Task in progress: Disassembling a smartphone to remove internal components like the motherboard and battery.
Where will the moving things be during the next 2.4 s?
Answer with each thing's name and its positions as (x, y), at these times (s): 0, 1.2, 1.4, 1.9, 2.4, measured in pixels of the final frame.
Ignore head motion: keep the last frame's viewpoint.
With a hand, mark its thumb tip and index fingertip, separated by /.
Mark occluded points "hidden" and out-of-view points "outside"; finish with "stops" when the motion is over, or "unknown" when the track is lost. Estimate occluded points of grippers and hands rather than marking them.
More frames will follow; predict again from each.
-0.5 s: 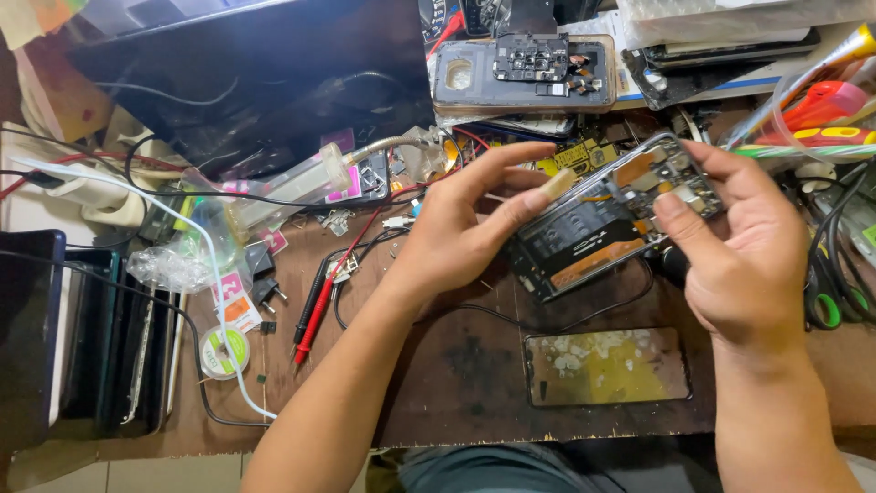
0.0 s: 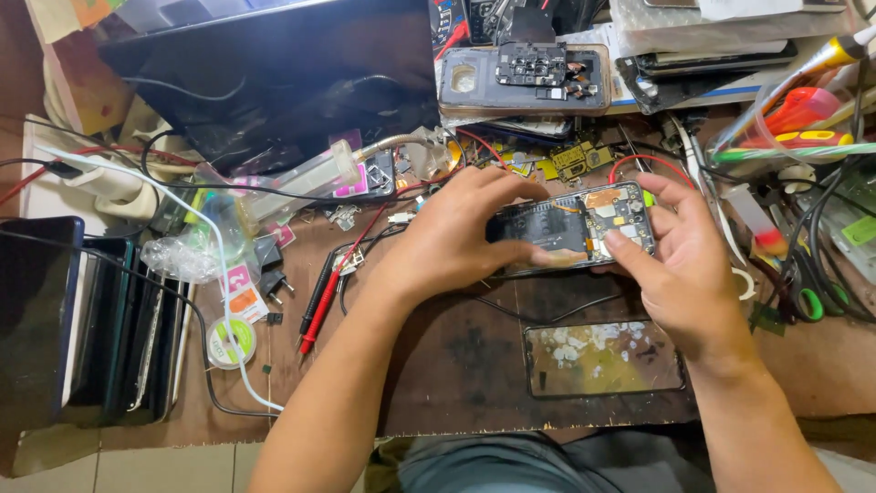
opened smartphone with exposed battery and motherboard: (567, 231) (546, 253) stops
left hand: (549, 261)/(546, 198) (524, 291)/(537, 219) (531, 291)/(536, 218) (527, 293)/(539, 216) (523, 293)/(533, 217)
right hand: (612, 235)/(638, 181) (587, 308)/(614, 227) (591, 308)/(615, 228) (623, 252)/(621, 226) (617, 219)/(629, 213)

